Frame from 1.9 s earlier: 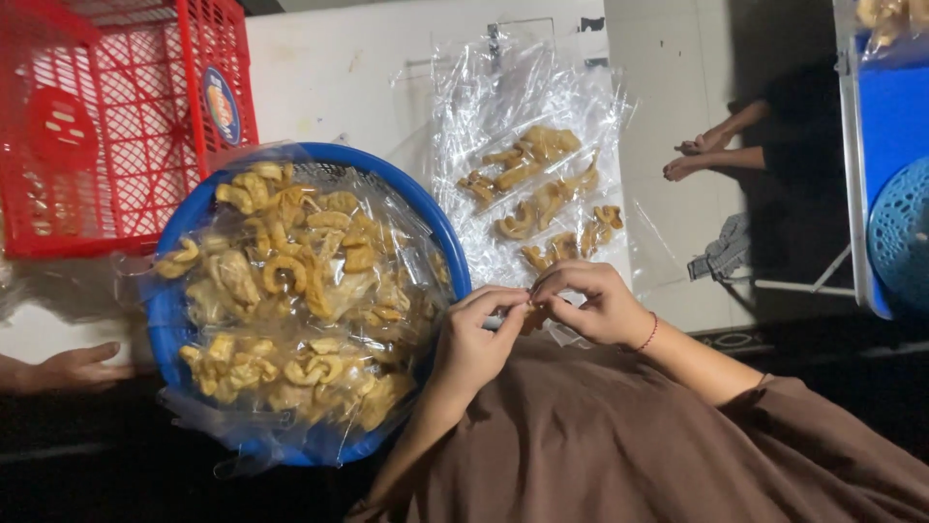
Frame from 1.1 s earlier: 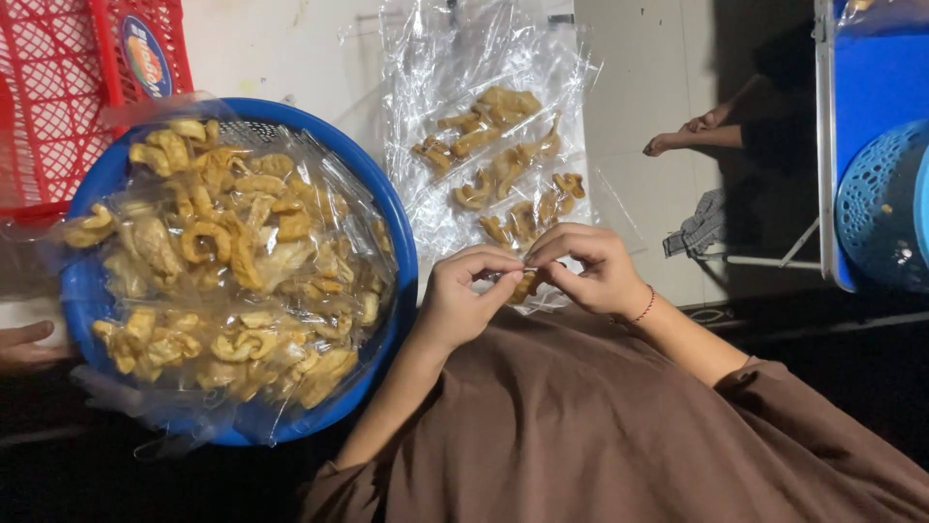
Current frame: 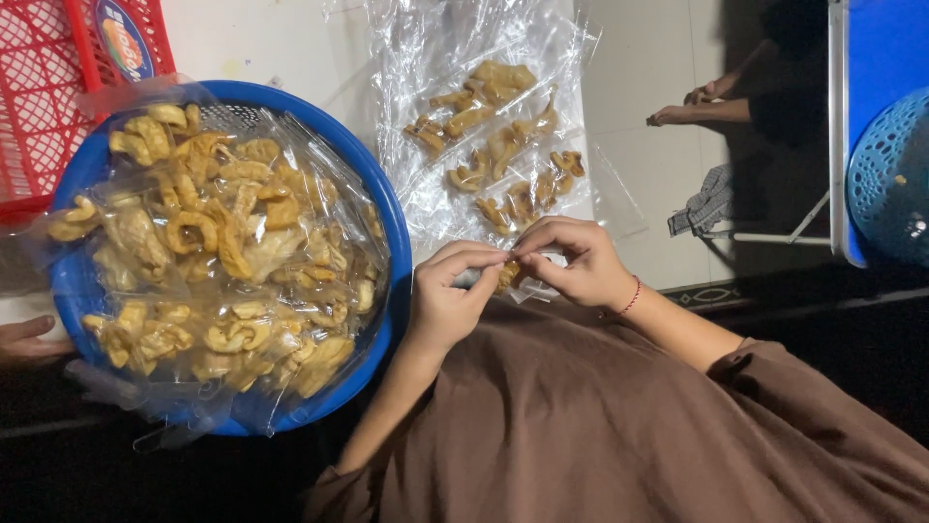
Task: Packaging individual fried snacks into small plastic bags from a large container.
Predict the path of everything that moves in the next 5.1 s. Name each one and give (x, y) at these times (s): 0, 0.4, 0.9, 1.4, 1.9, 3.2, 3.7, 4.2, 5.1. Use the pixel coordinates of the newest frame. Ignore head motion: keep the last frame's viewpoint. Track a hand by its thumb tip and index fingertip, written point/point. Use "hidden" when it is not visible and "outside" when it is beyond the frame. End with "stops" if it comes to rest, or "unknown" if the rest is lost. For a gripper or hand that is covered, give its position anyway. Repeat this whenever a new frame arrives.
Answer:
small clear bag of fried snacks: (509, 273) (521, 275) (529, 280) (551, 289) (574, 273) (489, 207) (459, 158) (440, 140) (430, 139)
left hand: (498, 263)/(507, 262) (514, 266)/(516, 257) (523, 262)/(519, 256) (552, 270)/(558, 261) (587, 286)/(569, 240) (561, 251)/(544, 256) (549, 259)/(540, 262) (548, 262)/(539, 265) (320, 256)/(220, 236)
right hand: (519, 256)/(519, 256) (530, 248)/(523, 253) (544, 277)/(535, 276) (564, 280)/(556, 270) (585, 285)/(573, 265) (495, 214)/(497, 192) (460, 166)/(450, 151) (471, 122)/(462, 88) (549, 278)/(533, 243)

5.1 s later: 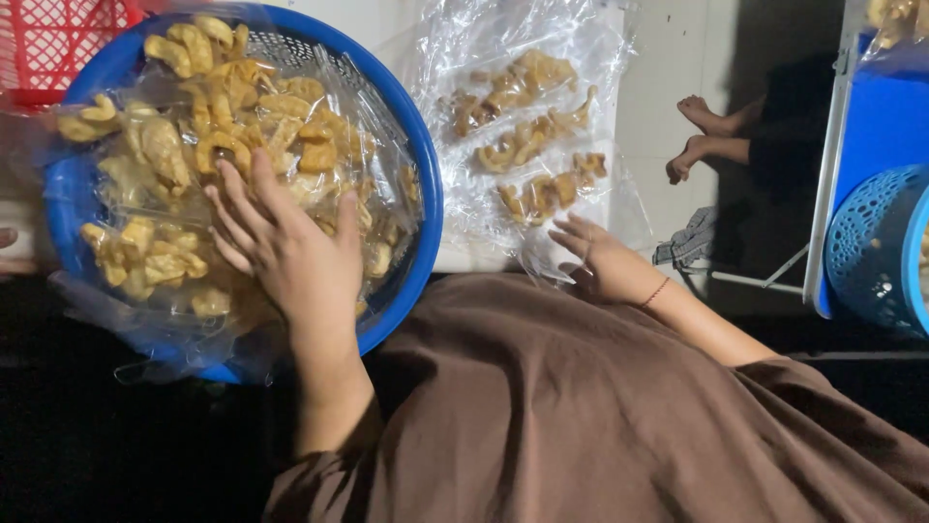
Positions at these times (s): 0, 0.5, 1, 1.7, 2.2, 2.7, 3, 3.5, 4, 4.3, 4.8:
small clear bag of fried snacks: (235, 155) (237, 156) (411, 143) (515, 236) (526, 246) (546, 252) (546, 242) (534, 246) (543, 245) stops
left hand: (350, 201)/(259, 154) (289, 198)/(253, 156) (379, 189)/(388, 172) (543, 240)/(483, 167) (530, 229)/(532, 222) (545, 223)/(554, 229) (534, 225)/(533, 209) (520, 228)/(533, 231) (529, 232)/(537, 232) (535, 248)/(538, 250) (532, 234)/(534, 234)
right hand: (562, 270)/(552, 234) (570, 301)/(560, 305) (715, 87)/(775, 17) (569, 220)/(570, 198) (540, 236)/(538, 210) (568, 229)/(565, 229) (560, 233)/(558, 227) (558, 230)/(554, 236) (551, 240)/(551, 228) (553, 244)/(548, 250) (557, 237)/(558, 223)

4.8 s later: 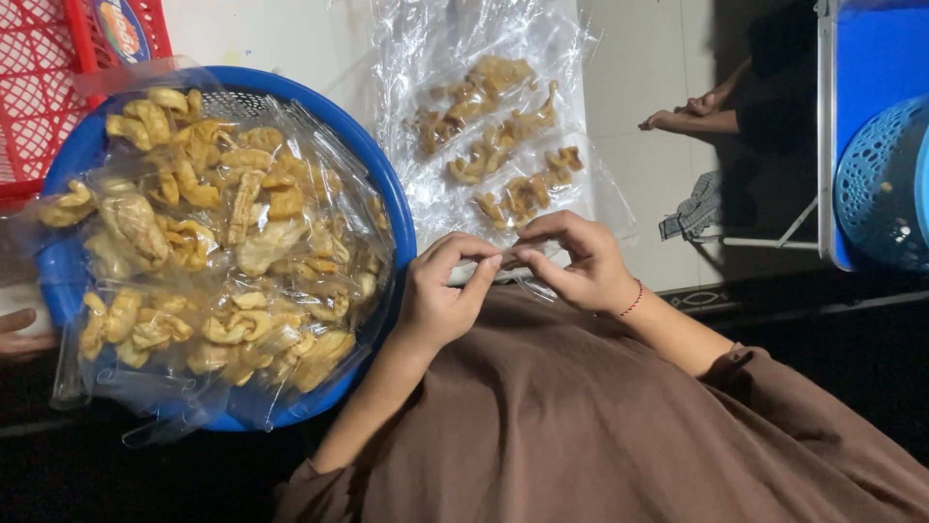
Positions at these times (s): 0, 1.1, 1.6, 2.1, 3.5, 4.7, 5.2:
small clear bag of fried snacks: (511, 267) (501, 284) (519, 289) (514, 285) (513, 278) (501, 272) (506, 272)
left hand: (496, 252)/(497, 252) (500, 271)/(505, 275) (496, 250)/(505, 249) (497, 257)/(494, 257) (502, 265)/(503, 268) (493, 249)/(492, 246) (488, 243)/(487, 244)
right hand: (524, 250)/(522, 235) (511, 258)/(508, 263) (522, 246)/(518, 248) (516, 256)/(513, 261) (512, 260)/(514, 264) (512, 246)/(507, 236) (516, 268)/(512, 250)

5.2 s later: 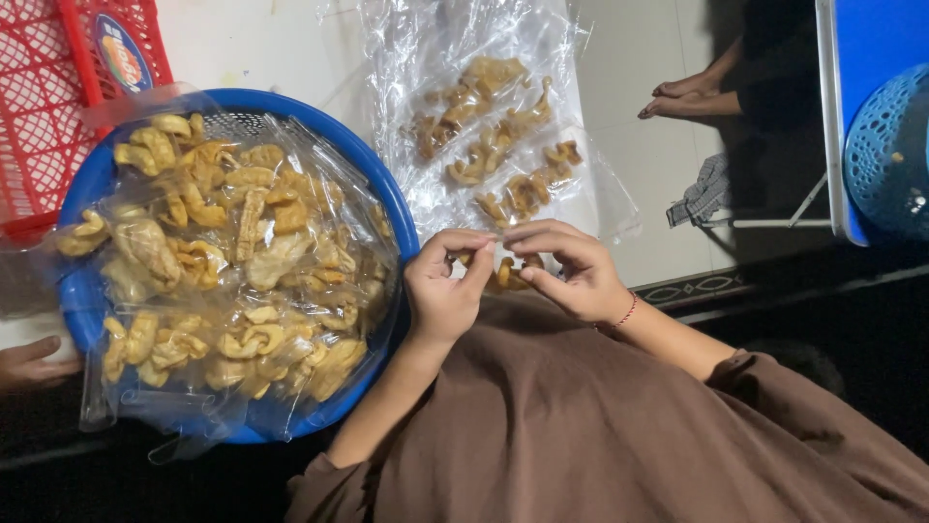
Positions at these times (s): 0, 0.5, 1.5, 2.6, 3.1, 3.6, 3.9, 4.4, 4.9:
small clear bag of fried snacks: (508, 270) (592, 272) (507, 275) (508, 269) (514, 265) (508, 264) (512, 268) (500, 260) (497, 262)
left hand: (488, 243)/(488, 244) (573, 261)/(549, 239) (489, 256)/(489, 243) (493, 257)/(489, 256) (483, 240)/(485, 240) (488, 245)/(483, 239) (489, 242)/(495, 243) (488, 244)/(491, 244) (487, 248)/(486, 239)
right hand: (518, 266)/(513, 248) (606, 260)/(609, 245) (514, 251)/(508, 246) (516, 245)/(516, 241) (525, 230)/(523, 222) (519, 241)/(519, 232) (511, 246)/(509, 237) (507, 240)/(505, 227) (506, 249)/(500, 258)

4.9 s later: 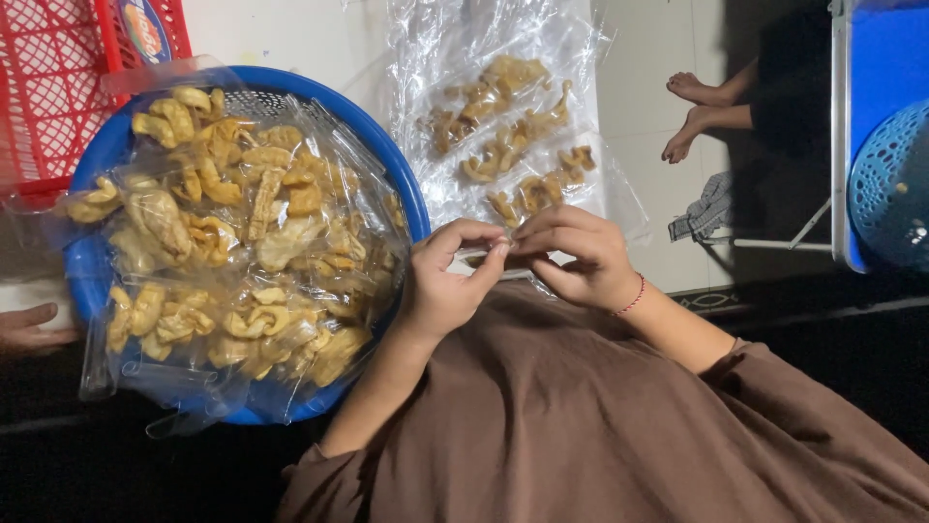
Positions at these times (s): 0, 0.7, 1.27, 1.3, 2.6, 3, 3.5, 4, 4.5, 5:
small clear bag of fried snacks: (512, 259) (515, 262) (522, 265) (523, 264) (521, 267) (523, 270) (526, 278) (524, 282) (525, 278) (531, 273)
left hand: (503, 244)/(503, 235) (504, 245)/(512, 243) (514, 245)/(521, 244) (514, 245)/(521, 244) (512, 250)/(518, 252) (519, 250)/(515, 251) (515, 250)/(517, 252) (518, 266)/(517, 265) (516, 256)/(523, 252) (510, 246)/(511, 242)
right hand: (522, 246)/(516, 255) (528, 249)/(520, 257) (532, 250)/(530, 252) (532, 249)/(530, 252) (529, 254)/(526, 256) (528, 251)/(530, 254) (538, 250)/(539, 258) (538, 256)/(528, 272) (530, 252)/(528, 256) (540, 265)/(530, 239)

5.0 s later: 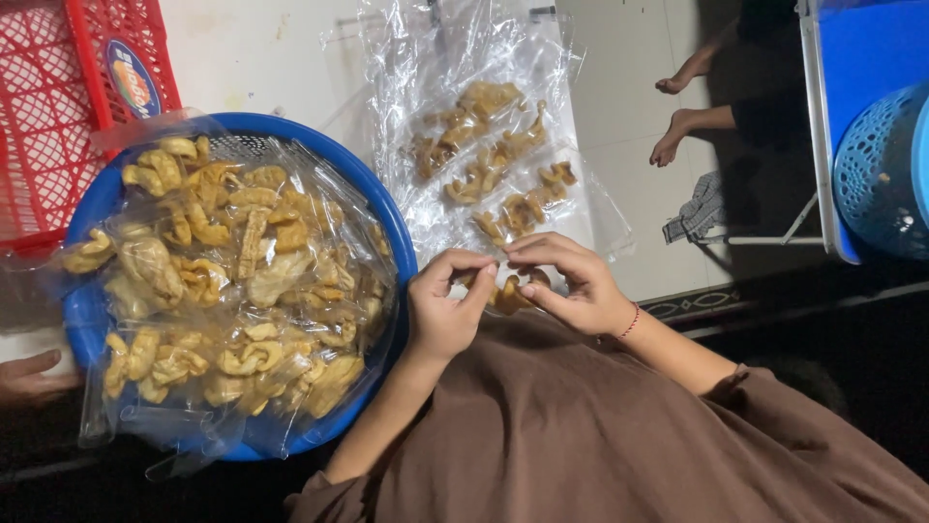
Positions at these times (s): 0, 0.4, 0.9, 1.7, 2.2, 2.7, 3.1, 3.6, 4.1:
small clear bag of fried snacks: (515, 289) (627, 282) (558, 273) (465, 127) (477, 130) stops
left hand: (491, 265)/(491, 262) (545, 282)/(527, 263) (546, 279)/(544, 273) (524, 297)/(527, 292) (524, 281)/(502, 270) (476, 256)/(458, 244) (470, 261)/(455, 251) (492, 279)/(451, 257) (351, 277)/(295, 250)
right hand: (520, 283)/(508, 258) (654, 241)/(636, 228) (556, 253)/(551, 231) (506, 122)/(474, 82) (480, 197)/(491, 140) (597, 268)/(599, 277) (607, 140)/(613, 144) (610, 152)/(614, 155) (565, 154)/(572, 139)

